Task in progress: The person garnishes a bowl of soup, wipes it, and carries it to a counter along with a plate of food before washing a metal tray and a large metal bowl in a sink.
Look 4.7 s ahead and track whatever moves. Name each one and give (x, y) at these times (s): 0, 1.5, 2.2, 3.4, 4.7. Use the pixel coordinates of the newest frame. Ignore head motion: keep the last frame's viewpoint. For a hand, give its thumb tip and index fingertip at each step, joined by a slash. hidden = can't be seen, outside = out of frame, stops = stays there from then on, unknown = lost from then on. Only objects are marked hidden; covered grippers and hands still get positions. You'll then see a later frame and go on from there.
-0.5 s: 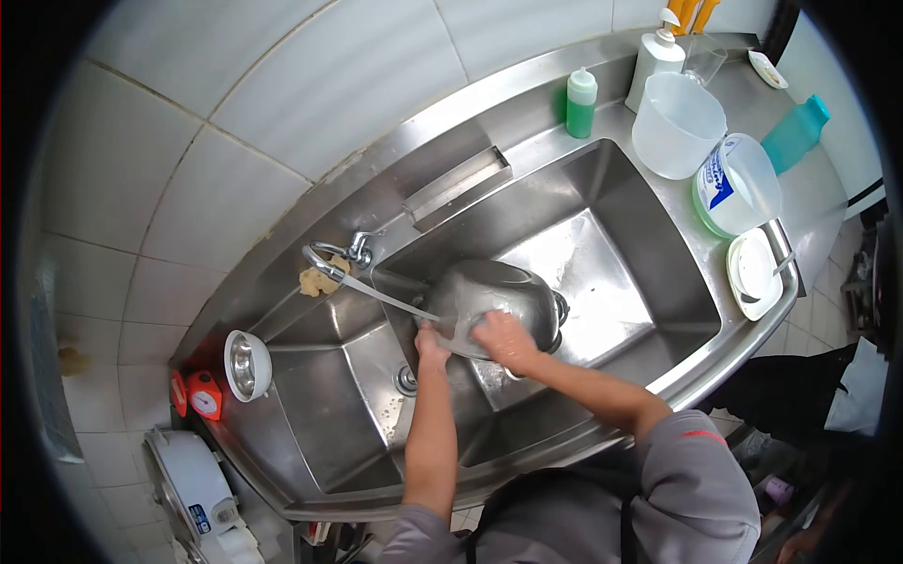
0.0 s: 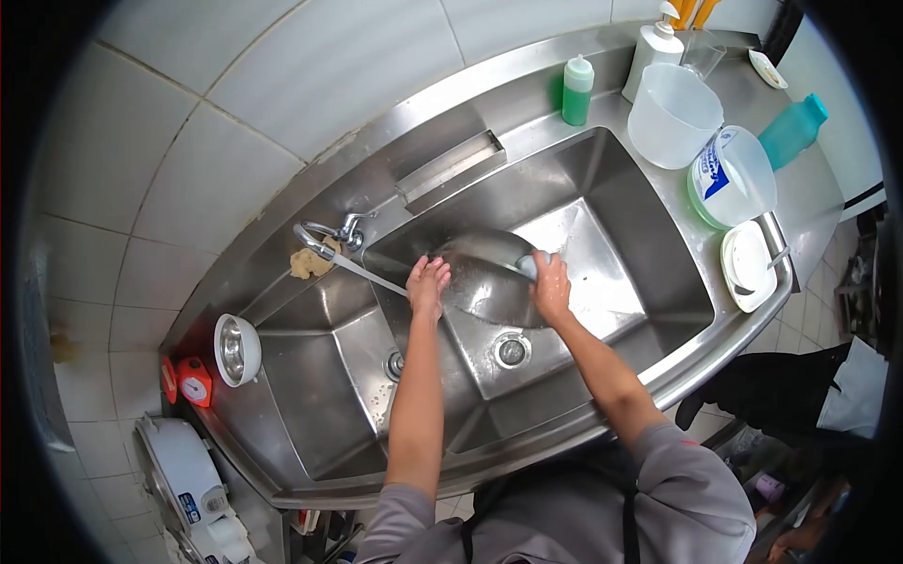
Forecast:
large metal bowl: (490, 279) (504, 291) (519, 297) (493, 297) (507, 296)
small blue-grey sponge: (529, 265) (469, 345) (485, 275) (510, 304) (509, 290)
left hand: (431, 265)/(427, 259) (447, 306)/(442, 301) (469, 315)/(455, 293) (449, 329)/(436, 302) (453, 296)/(449, 287)
right hand: (535, 284)/(532, 255) (469, 352)/(467, 333) (500, 290)/(489, 282) (510, 308)/(516, 289) (509, 284)/(512, 283)

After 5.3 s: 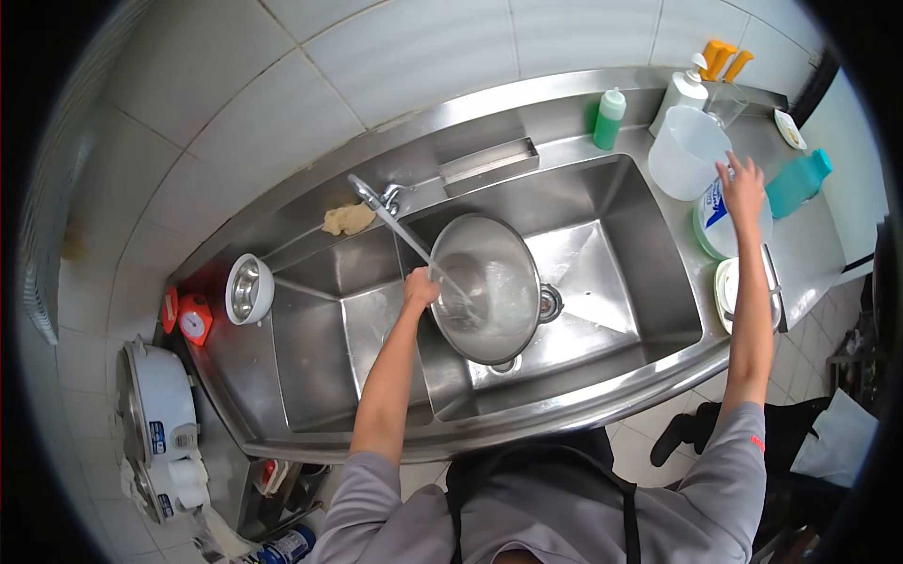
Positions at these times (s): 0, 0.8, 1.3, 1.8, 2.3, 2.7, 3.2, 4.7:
large metal bowl: (484, 288) (486, 247) (502, 245) (512, 280) (488, 294) (483, 276) (495, 269) (443, 312)
left hand: (436, 282)/(435, 277) (438, 263)/(424, 251) (438, 251)/(435, 254) (446, 272)/(444, 270) (442, 306)/(435, 300) (436, 266)/(433, 249) (446, 267)/(442, 243) (429, 317)/(416, 298)
right hand: (714, 160)/(723, 151) (474, 241)/(448, 233) (574, 220)/(563, 197) (580, 261)/(590, 252) (405, 254)/(412, 262) (465, 234)/(460, 226) (532, 222)/(510, 209) (425, 179)/(430, 178)

